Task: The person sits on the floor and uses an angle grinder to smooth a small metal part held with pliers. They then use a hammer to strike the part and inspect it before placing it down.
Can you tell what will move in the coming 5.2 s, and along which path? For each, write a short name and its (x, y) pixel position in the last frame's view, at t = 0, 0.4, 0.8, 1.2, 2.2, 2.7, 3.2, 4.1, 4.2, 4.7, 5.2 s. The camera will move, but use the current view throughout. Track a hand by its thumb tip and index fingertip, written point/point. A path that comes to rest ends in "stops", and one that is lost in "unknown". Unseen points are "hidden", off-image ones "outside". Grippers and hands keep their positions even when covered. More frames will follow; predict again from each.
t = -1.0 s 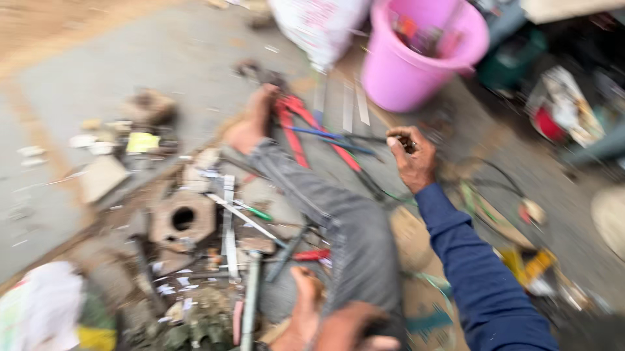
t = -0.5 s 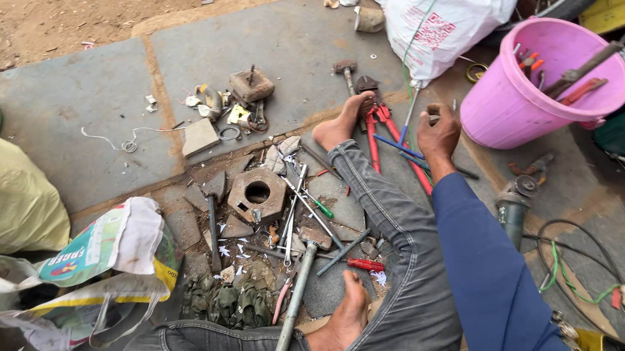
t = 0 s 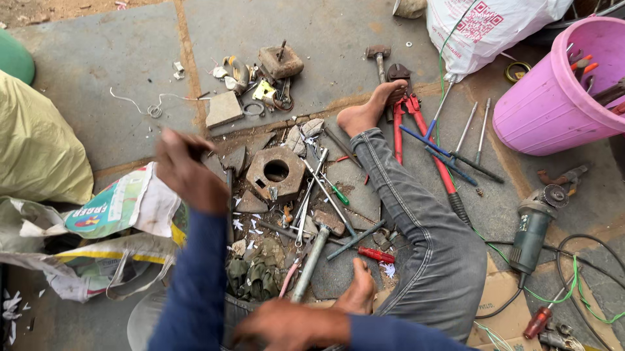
small brass and silver metal part: (286, 215) (286, 215) (286, 215) (286, 215) (286, 215) (286, 215) (277, 219) (272, 210) stops
left hand: (174, 148)/(199, 156) (146, 129)/(147, 152) (153, 138)/(152, 153) (221, 172)/(218, 175) (221, 180)/(222, 180) (216, 179)/(218, 179) (213, 180)/(216, 178) (234, 217)/(239, 204) (234, 216)/(238, 204) (227, 204)/(241, 210) (229, 207)/(242, 212)
right hand: (326, 147)/(362, 120) (340, 93)/(406, 63) (329, 92)/(388, 64) (317, 88)/(378, 60) (283, 217)/(282, 209) (274, 219)/(275, 209) (260, 219)/(264, 212) (251, 202)/(248, 194) (249, 202)/(248, 193) (258, 199)/(256, 193) (256, 200)/(255, 194)

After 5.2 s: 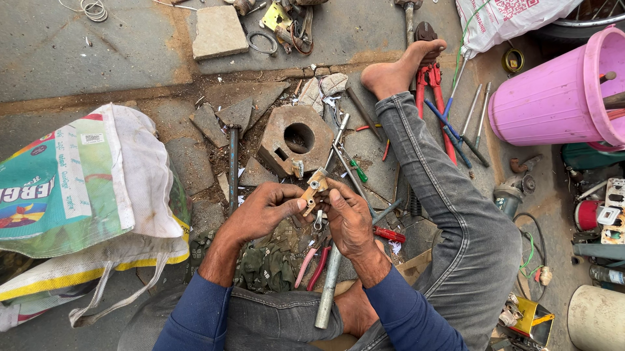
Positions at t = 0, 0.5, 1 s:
small brass and silver metal part: (313, 192) (309, 191) (341, 184)
left hand: (307, 203)/(312, 207) (307, 211)/(304, 204) (303, 199)/(295, 184)
right hand: (334, 193)/(321, 181) (324, 193)/(318, 185) (357, 189)/(344, 178)

